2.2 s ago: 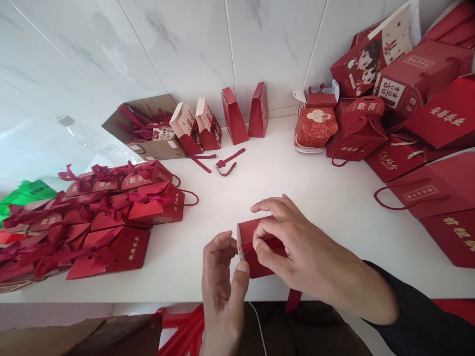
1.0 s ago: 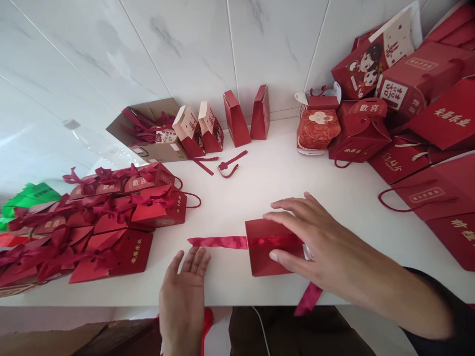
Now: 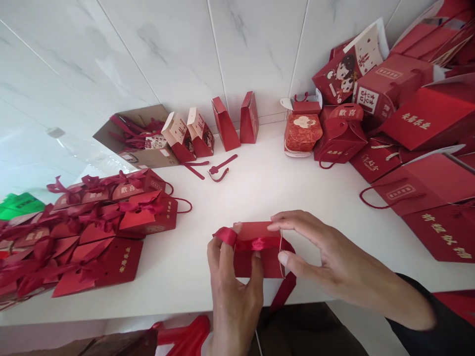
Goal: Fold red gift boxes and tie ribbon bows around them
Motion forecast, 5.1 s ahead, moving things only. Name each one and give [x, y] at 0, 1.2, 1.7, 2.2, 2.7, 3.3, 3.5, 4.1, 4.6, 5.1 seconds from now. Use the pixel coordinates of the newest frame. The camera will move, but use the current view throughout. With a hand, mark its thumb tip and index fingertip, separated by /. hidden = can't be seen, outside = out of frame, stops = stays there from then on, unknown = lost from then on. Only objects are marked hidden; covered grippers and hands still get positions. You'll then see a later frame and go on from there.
small red gift box with gold characters: [258, 250] [273, 254] [270, 256] [276, 256] [294, 256] [290, 265] [287, 266] [291, 264] [292, 268] [291, 263]
dark red satin ribbon: [257, 244] [260, 254] [263, 257] [267, 251] [287, 221] [265, 226] [262, 219] [280, 247] [252, 245] [262, 248]
left hand: [253, 248]/[237, 222] [216, 250]/[229, 245] [239, 257]/[247, 255] [212, 249]/[228, 254] [275, 226]/[285, 243] [271, 223]/[286, 248] [265, 224]/[283, 248] [281, 237]/[288, 243] [269, 236]/[276, 232] [268, 243]/[271, 241]
right hand: [280, 251]/[268, 231] [306, 254]/[303, 255] [297, 262]/[297, 268] [312, 242]/[312, 245] [304, 214]/[291, 214] [284, 221]/[261, 203] [287, 224]/[276, 216] [300, 243]/[301, 257] [282, 238]/[274, 242] [291, 223]/[289, 232]

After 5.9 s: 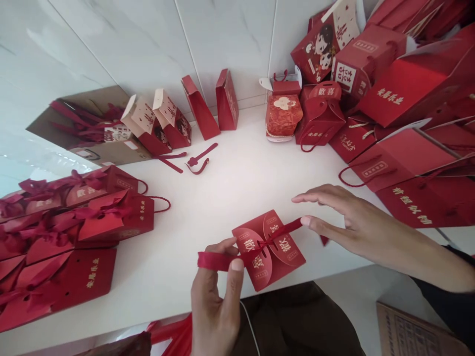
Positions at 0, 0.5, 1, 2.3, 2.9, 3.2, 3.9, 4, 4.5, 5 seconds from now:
small red gift box with gold characters: [268, 250] [274, 248] [269, 248] [265, 253] [262, 249] [242, 246] [233, 227] [238, 230] [237, 230] [242, 228]
dark red satin ribbon: [263, 244] [249, 246] [261, 242] [263, 246] [263, 237] [241, 238] [234, 216] [249, 204] [238, 207] [240, 214]
left hand: [235, 254]/[233, 243] [175, 246]/[177, 238] [227, 261]/[224, 240] unknown
right hand: [304, 218]/[296, 207] [293, 231]/[292, 229] [299, 228]/[290, 237] [303, 219]/[288, 212] [273, 246]/[274, 227] [266, 219]/[260, 210] [242, 162]/[239, 176] [251, 183]/[250, 191] [258, 214]/[250, 213] [259, 227]/[269, 236]

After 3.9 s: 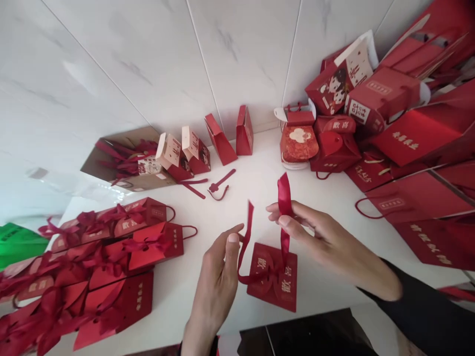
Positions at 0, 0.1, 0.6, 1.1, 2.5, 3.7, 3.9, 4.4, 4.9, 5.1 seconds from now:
small red gift box with gold characters: [272, 276] [274, 275] [267, 267] [271, 266] [254, 267] [251, 278] stops
dark red satin ribbon: [272, 265] [280, 249] [266, 243] [269, 251] [242, 267] [246, 271] [248, 269] [247, 270] [257, 255] [253, 258]
left hand: [234, 235]/[244, 231] [233, 253]/[240, 250] [261, 269]/[249, 252] [265, 252]/[263, 238] [258, 293]/[229, 253] [224, 268]/[239, 286] [226, 267]/[240, 282] [223, 266]/[232, 256] [246, 266]/[246, 250] [241, 267]/[246, 273]
right hand: [278, 221]/[271, 224] [283, 233]/[278, 233] [287, 255]/[277, 250] [287, 266]/[297, 275] [254, 257]/[255, 233] [267, 247]/[273, 252] [270, 244]/[277, 250] [265, 248]/[265, 249] [255, 246]/[255, 252] [260, 244]/[258, 244]

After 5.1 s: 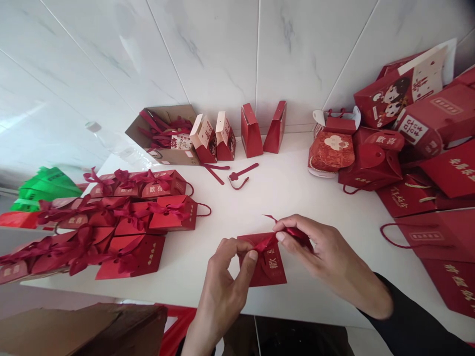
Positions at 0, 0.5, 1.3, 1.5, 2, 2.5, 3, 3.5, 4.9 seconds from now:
small red gift box with gold characters: [264, 259] [262, 258] [272, 255] [272, 255] [272, 256] [273, 255] [274, 256] [270, 255] [282, 259]
dark red satin ribbon: [267, 243] [260, 250] [270, 250] [270, 249] [270, 251] [271, 248] [272, 250] [267, 249] [281, 241]
left hand: [254, 248]/[256, 256] [245, 246]/[240, 250] [233, 240]/[225, 240] [237, 239]/[234, 235] [238, 236]/[229, 230] [242, 223]/[237, 208] [232, 215]/[229, 200] [236, 242]/[244, 260] [273, 240]/[274, 240]
right hand: [278, 231]/[274, 233] [292, 238]/[297, 249] [296, 226]/[298, 239] [296, 234]/[293, 234] [299, 242]/[296, 253] [300, 239]/[296, 252] [297, 238]/[296, 253] [296, 244]/[292, 249] [300, 236]/[297, 247]

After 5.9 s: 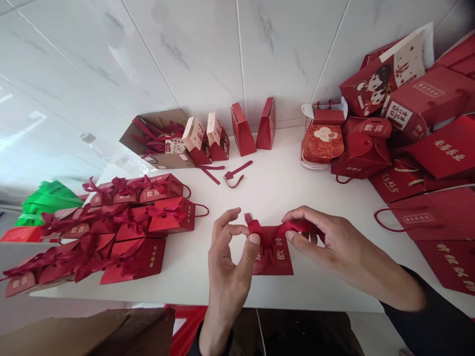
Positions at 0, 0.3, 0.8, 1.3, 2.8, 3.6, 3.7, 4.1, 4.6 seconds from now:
small red gift box with gold characters: [271, 251] [269, 250] [272, 253] [269, 253] [263, 256] [268, 266] [269, 267] [274, 266] [276, 265]
dark red satin ribbon: [270, 234] [270, 239] [265, 236] [266, 241] [262, 247] [268, 263] [264, 257] [270, 256] [264, 255]
left hand: [253, 233]/[252, 240] [248, 231]/[249, 236] [262, 240]/[251, 218] [239, 237]/[246, 235] [254, 257]/[255, 277] [260, 265]/[264, 257] [243, 252]/[246, 245] [260, 263]/[269, 249] [252, 252]/[254, 260]
right hand: [285, 230]/[283, 232] [291, 236]/[290, 243] [281, 239]/[280, 245] [280, 235]/[276, 224] [291, 237]/[289, 242] [271, 266]/[260, 266] [269, 262]/[265, 270] [276, 259]/[271, 264] [305, 247]/[298, 250]

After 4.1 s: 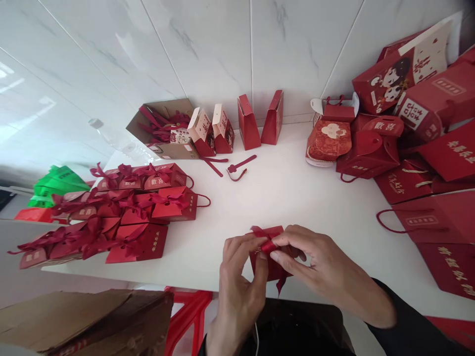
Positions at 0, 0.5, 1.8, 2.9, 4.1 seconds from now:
dark red satin ribbon: [267, 245] [261, 245] [269, 235] [274, 231] [268, 234]
left hand: [257, 252]/[266, 239] [250, 241]/[252, 248] [276, 236]/[280, 242] [281, 253]/[290, 226] [269, 228]/[280, 239]
right hand: [272, 248]/[267, 253] [302, 239]/[295, 242] [283, 236]/[278, 238] [280, 252]/[269, 255] [274, 242]/[271, 231]

